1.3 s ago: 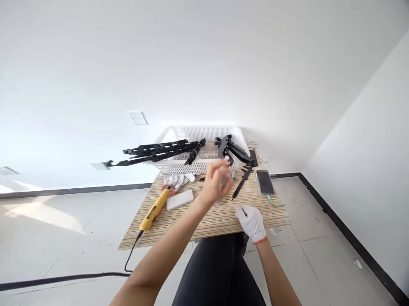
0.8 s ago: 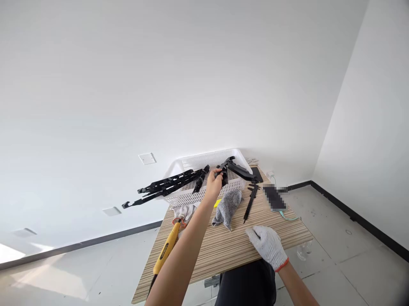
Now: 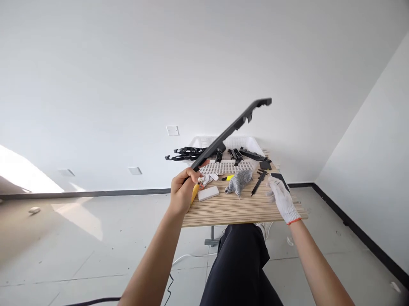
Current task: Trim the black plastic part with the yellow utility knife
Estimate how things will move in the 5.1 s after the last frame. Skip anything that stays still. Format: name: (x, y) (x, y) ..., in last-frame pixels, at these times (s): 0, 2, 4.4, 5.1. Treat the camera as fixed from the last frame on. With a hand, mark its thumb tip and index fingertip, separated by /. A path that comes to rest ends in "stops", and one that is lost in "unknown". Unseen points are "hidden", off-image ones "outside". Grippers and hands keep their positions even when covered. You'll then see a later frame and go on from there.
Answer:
long black plastic part: (225, 135) (253, 147) (248, 159) (231, 152)
left hand: (199, 175)/(193, 184) (259, 181)/(257, 186) (236, 211)/(242, 209) unknown
right hand: (270, 182)/(268, 180) (240, 206)/(240, 199) (236, 206)/(239, 210) (245, 210)/(242, 214)

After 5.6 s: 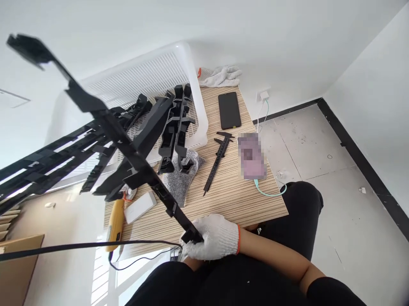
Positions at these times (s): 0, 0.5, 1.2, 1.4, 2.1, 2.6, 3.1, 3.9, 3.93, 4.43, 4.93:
long black plastic part: (125, 146) (91, 147) (320, 104) (204, 99) (6, 242) (126, 206) (101, 215) (66, 218) (73, 214) (109, 203) outside
black caliper: (219, 157) (219, 157) (219, 157) (219, 157) (219, 157) (219, 157) (219, 157) (219, 166) (221, 163) (224, 176) (181, 69)
right hand: (183, 256)/(186, 248) (185, 265)/(180, 257) (247, 234)/(247, 231) (210, 255)/(211, 250) (181, 263)/(187, 240) (219, 179)/(226, 169) (199, 199)/(204, 178) (200, 185)/(209, 167) (208, 184)/(219, 165) (222, 203)/(227, 190) (156, 171)/(178, 139)

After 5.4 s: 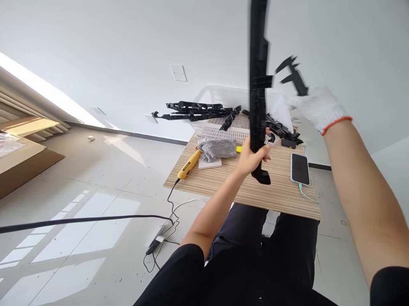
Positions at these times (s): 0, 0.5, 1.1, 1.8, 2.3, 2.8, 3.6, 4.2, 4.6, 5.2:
long black plastic part: (258, 85) (213, 84) (209, 96) (245, 165) (252, 172) (254, 173) (237, 170) (235, 174) stops
black caliper: (296, 79) (284, 85) (272, 90) (276, 128) (277, 132) (280, 132) (256, 130) (251, 148) (253, 151) (250, 166)
left hand: (270, 143)/(266, 132) (225, 121)/(221, 119) (222, 135)/(220, 132) (246, 201)/(246, 199) (248, 211)/(249, 212) (249, 213)/(249, 211) (238, 210)/(239, 206) (237, 205)/(238, 202) (239, 205)/(240, 202) (238, 201)/(240, 199)

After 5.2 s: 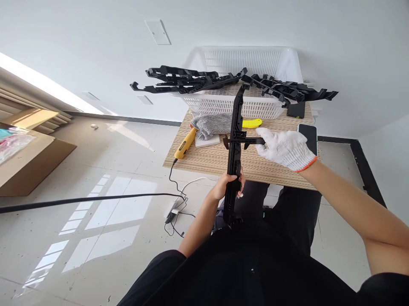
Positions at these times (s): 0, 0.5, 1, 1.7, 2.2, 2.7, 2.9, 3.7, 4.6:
long black plastic part: (235, 149) (236, 150) (237, 151) (240, 130) (236, 132) (237, 130) (239, 125) (230, 113) (232, 113)
black caliper: (249, 140) (250, 144) (251, 146) (253, 140) (249, 144) (273, 102) (231, 135) (249, 131) (245, 136)
left hand: (237, 177)/(240, 175) (238, 176)/(241, 174) (240, 169)/(247, 165) (246, 152)/(242, 151) (246, 153)/(245, 154) (246, 153)/(243, 152) (248, 157)/(243, 157) (238, 157)/(240, 147) (239, 158)/(243, 148)
right hand: (261, 142)/(262, 128) (262, 145)/(267, 144) (259, 148)/(263, 139) (260, 143)/(262, 128) (261, 144)/(261, 134) (264, 127)/(264, 131) (233, 149)/(243, 155) (256, 134)/(265, 127) (260, 135)/(258, 119)

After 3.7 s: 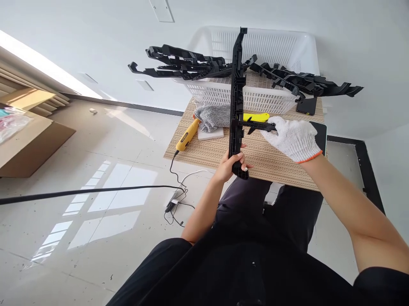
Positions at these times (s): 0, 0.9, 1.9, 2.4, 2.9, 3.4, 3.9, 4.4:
long black plastic part: (237, 104) (240, 104) (238, 103) (242, 99) (242, 96) (240, 97) (243, 99) (246, 78)
black caliper: (257, 126) (252, 130) (259, 141) (260, 145) (275, 120) (257, 140) stops
yellow utility knife: (256, 117) (256, 117) (256, 117) (256, 117) (256, 117) (253, 118) (267, 117) (280, 149)
left hand: (243, 153)/(245, 142) (245, 154)/(248, 143) (248, 156)/(251, 157) (253, 154)/(255, 156) (249, 151)/(242, 143) (245, 150)/(240, 138) (248, 159)/(240, 141) (248, 139)/(241, 130)
right hand: (264, 129)/(273, 122) (268, 131)/(266, 113) (268, 144)/(275, 124) (271, 145)/(278, 145) (280, 134)/(287, 131) (261, 127)/(257, 117) (269, 131)/(266, 126) (285, 165)/(275, 149)

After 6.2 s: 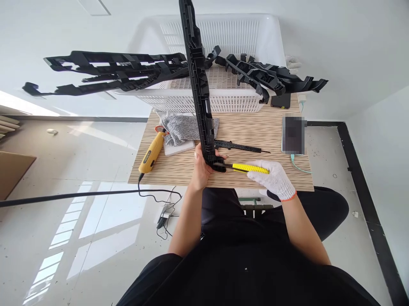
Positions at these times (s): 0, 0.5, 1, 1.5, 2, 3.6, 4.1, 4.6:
long black plastic part: (200, 85) (201, 83) (200, 81) (200, 80) (199, 85) (216, 94) (212, 96) (208, 96)
yellow utility knife: (247, 168) (246, 170) (246, 166) (247, 164) (248, 159) (242, 162) (242, 162) (243, 166)
left hand: (195, 152)/(209, 142) (197, 151)/(210, 142) (198, 150)/(210, 143) (201, 149)/(212, 145) (211, 149)/(216, 146) (189, 145)/(217, 150) (194, 147)/(220, 149) (218, 170)/(221, 145)
right hand: (245, 173)/(243, 164) (244, 174)/(242, 164) (244, 174)/(242, 164) (245, 171)/(244, 160) (246, 164)/(244, 157) (241, 170)/(239, 158) stops

